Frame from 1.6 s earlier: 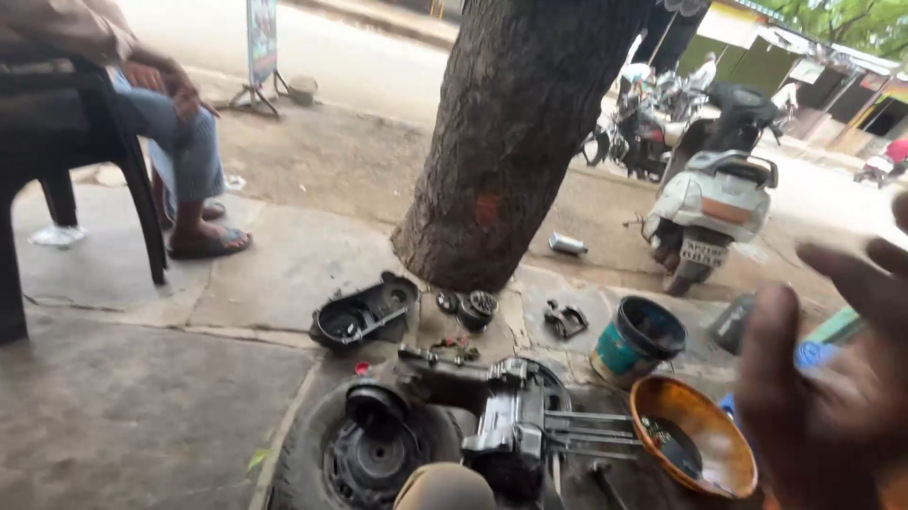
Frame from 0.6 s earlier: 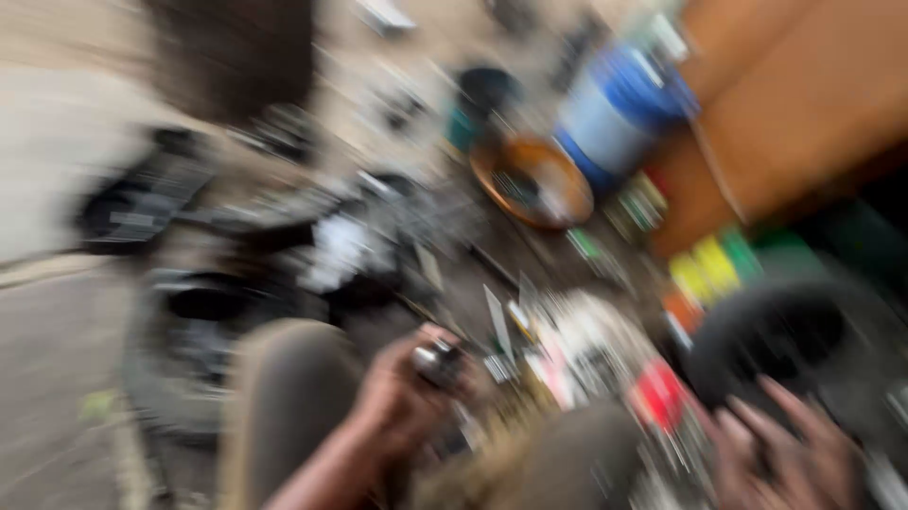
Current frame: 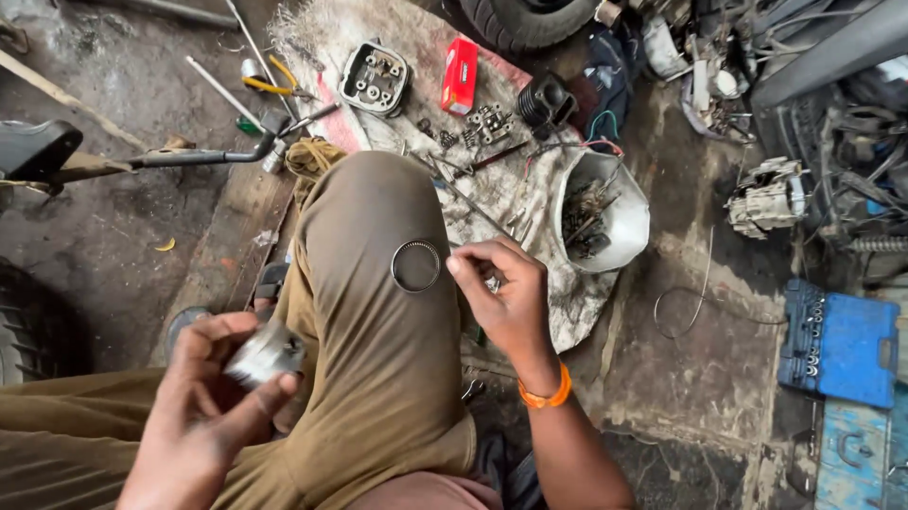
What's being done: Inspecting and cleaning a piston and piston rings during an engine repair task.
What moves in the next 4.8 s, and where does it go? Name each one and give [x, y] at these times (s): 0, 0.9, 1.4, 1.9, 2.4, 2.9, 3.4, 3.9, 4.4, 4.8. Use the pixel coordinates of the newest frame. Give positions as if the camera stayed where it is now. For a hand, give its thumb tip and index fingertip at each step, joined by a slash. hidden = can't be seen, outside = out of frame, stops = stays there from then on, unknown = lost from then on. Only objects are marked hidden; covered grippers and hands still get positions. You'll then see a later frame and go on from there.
silver piston: [264, 356] [278, 372] [291, 376] [285, 378] [286, 386] [276, 403] [272, 403] [278, 412] [271, 405] [272, 401]
wavy oil expander ring: [416, 266] [418, 353] [407, 352] [414, 367] [296, 366] [296, 378] [284, 378] [288, 391] [285, 385] [279, 385]
dark piston rings: [416, 266] [420, 352] [419, 269] [415, 284] stops
left hand: [279, 382]/[254, 326] [299, 389]/[293, 337] [314, 393]/[309, 345] [301, 396]/[288, 345] [271, 403]/[286, 344] [231, 398]/[278, 330] [224, 394]/[280, 348] [229, 398]/[275, 366] [222, 396]/[271, 370] [255, 417]/[278, 371]
right hand: [457, 258]/[459, 254] [443, 332]/[442, 335] [449, 262]/[442, 266] [417, 346]/[420, 336] [335, 366]/[324, 357] [318, 376]/[305, 369] [305, 392]/[300, 378] [311, 387]/[304, 381] [309, 395]/[313, 386] [303, 406]/[301, 383]

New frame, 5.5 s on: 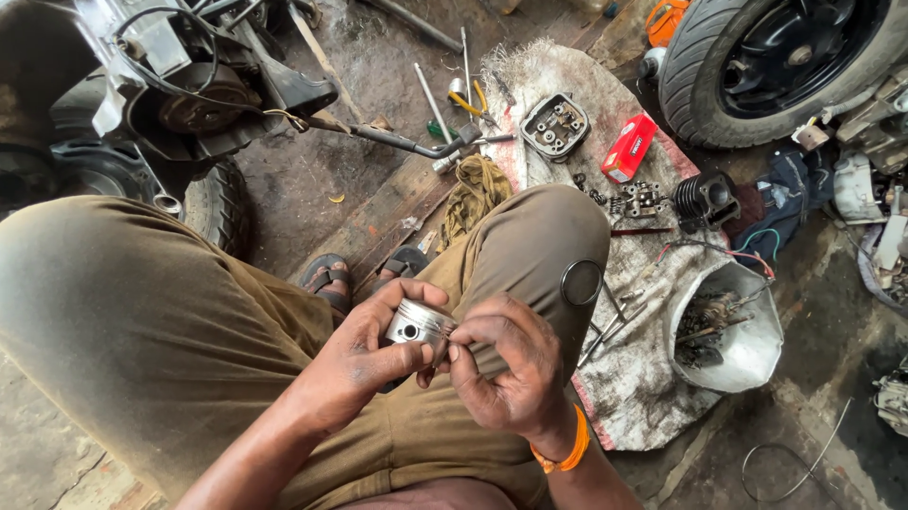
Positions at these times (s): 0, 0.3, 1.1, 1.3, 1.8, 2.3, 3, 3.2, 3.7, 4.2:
silver piston: [420, 330] [423, 332] [431, 338] [429, 335] [432, 340] [393, 328] [421, 342] [428, 348] [435, 369] [462, 369]
wavy oil expander ring: [426, 322] [430, 325] [436, 330] [436, 330] [436, 330] [398, 320] hidden hidden hidden hidden
thin steel piston ring: hidden hidden hidden hidden hidden hidden [546, 345] [530, 339] [550, 340] [529, 353]
thin steel piston ring: hidden hidden hidden hidden hidden hidden [549, 345] [532, 339] [552, 340] [531, 353]
left hand: [429, 349]/[441, 301] [429, 350]/[448, 308] [422, 335]/[446, 318] [420, 320]/[443, 315] [419, 315]/[442, 316] [394, 333]/[406, 303] [431, 350]/[436, 323] [455, 344]/[450, 340] [472, 350]/[479, 352] [500, 361]/[502, 363]
right hand: [457, 336]/[464, 333] [461, 346]/[466, 339] [464, 345]/[460, 326] [463, 348]/[444, 323] [458, 363]/[461, 345] [623, 290]/[627, 285] [579, 339]/[575, 342] [554, 350]/[552, 357] [578, 348]/[576, 347] [561, 358]/[556, 360]

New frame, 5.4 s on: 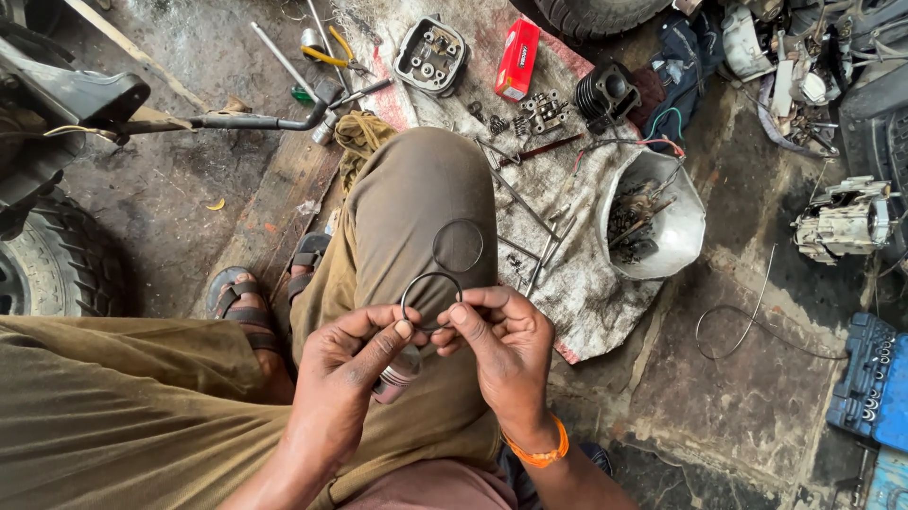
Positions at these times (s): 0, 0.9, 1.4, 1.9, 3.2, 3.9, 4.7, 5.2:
silver piston: [396, 371] [338, 355] [352, 375] [358, 335] [347, 341] [357, 343] [356, 342] [344, 354]
thin steel piston ring: [431, 302] [360, 289] [384, 310] [355, 319] [352, 333] [359, 338] [355, 341] [346, 352]
thin steel piston ring: [431, 302] [459, 282] stops
left hand: [402, 328]/[415, 321] [326, 309]/[343, 311] [341, 320]/[367, 329] [337, 338]/[341, 297] [293, 328]/[344, 285] [326, 337]/[355, 293] [326, 346]/[352, 301] [320, 371]/[341, 317]
right hand: [458, 312]/[459, 289] [493, 283]/[488, 281] [430, 330]/[408, 314] [396, 334]/[398, 321] [384, 350]/[380, 338] [390, 355]/[381, 340] [352, 374]/[379, 352] [354, 384]/[369, 339]

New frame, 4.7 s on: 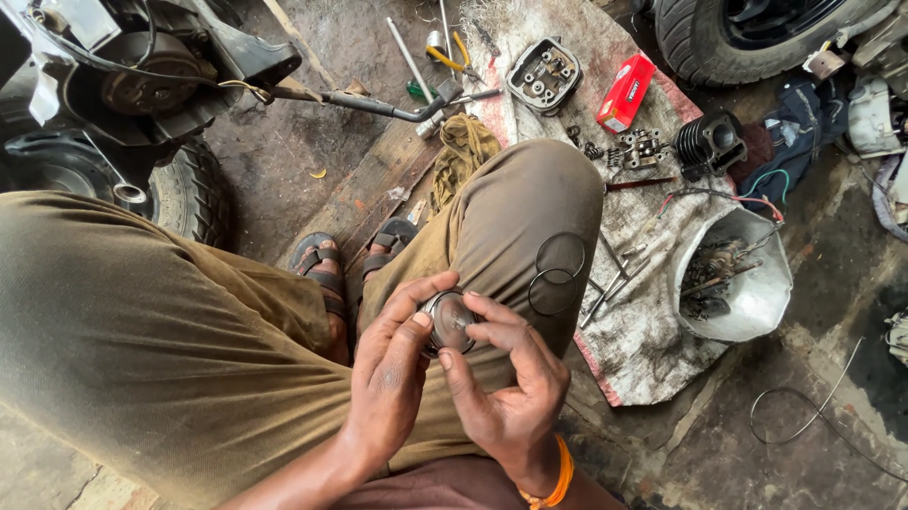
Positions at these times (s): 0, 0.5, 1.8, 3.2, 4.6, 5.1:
silver piston: [448, 322] [440, 330] [421, 360] [406, 344] [422, 322] [426, 324]
thin steel piston ring: [451, 320] [443, 328] [421, 356] [410, 343] [429, 314] [432, 316]
left hand: [423, 318]/[452, 283] [416, 339]/[444, 295] [384, 337]/[407, 308] [368, 319]/[398, 305] [386, 301]/[424, 292] [390, 303]/[433, 299]
right hand: [446, 350]/[474, 337] [442, 361]/[468, 323] [455, 377]/[448, 328] [449, 359]/[447, 317] [461, 326]/[470, 317] [458, 333]/[470, 329]

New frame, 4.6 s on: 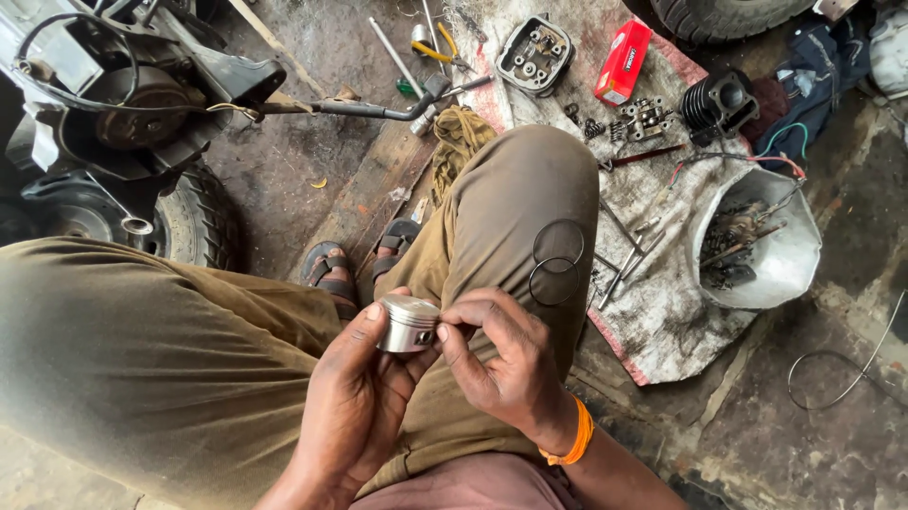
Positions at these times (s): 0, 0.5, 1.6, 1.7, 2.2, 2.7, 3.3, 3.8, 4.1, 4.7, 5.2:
silver piston: [407, 324] [411, 326] [430, 333] [430, 336] [387, 335] [406, 332] [425, 332] [421, 327] [418, 318] [411, 317] [405, 342]
thin steel piston ring: [553, 280] [553, 280] [553, 280] [553, 280] [553, 280] [531, 294] [430, 326] [425, 319] [421, 315] [412, 316] [405, 341]
left hand: [367, 308]/[407, 294] [371, 309]/[417, 300] [415, 339]/[422, 301] [418, 343]/[419, 301] [359, 300]/[396, 298] [383, 309]/[411, 287] [386, 309]/[432, 284] [390, 306]/[428, 281] [388, 305]/[417, 279] [380, 327]/[393, 280] [373, 331]/[392, 306]
right hand: [442, 325]/[450, 315] [438, 333]/[448, 327] [435, 357]/[435, 297] [443, 359]/[434, 301] [560, 294]/[564, 282] [564, 296]/[560, 295] [461, 311]/[451, 300] [453, 316]/[439, 298] [429, 348]/[436, 295] [426, 351]/[445, 286] [431, 368]/[431, 303]

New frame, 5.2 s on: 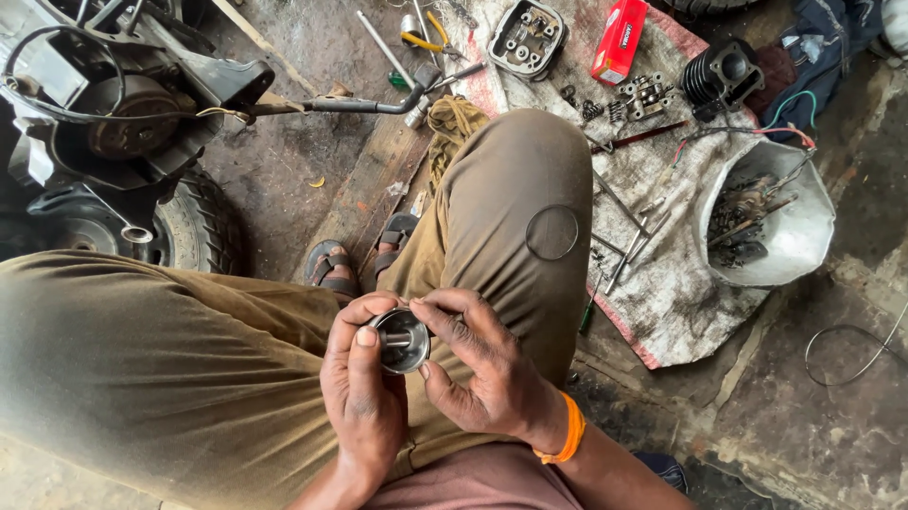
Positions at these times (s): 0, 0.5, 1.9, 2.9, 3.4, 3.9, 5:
silver piston: [399, 341] [396, 345] [403, 372] [408, 310] stops
thin steel piston ring: [399, 340] [396, 345] [403, 371] [409, 310] stops
left hand: [366, 331]/[386, 305] [359, 325]/[385, 315] [352, 341]/[381, 305] [393, 341]/[398, 269] [421, 352]/[411, 267] [414, 355]/[412, 276] [400, 338]/[388, 274]
right hand: [425, 366]/[421, 301] [424, 367]/[408, 302] [441, 373]/[406, 316] [437, 323]/[438, 279] [448, 327]/[439, 276] [439, 340]/[432, 279] [414, 349]/[438, 323]

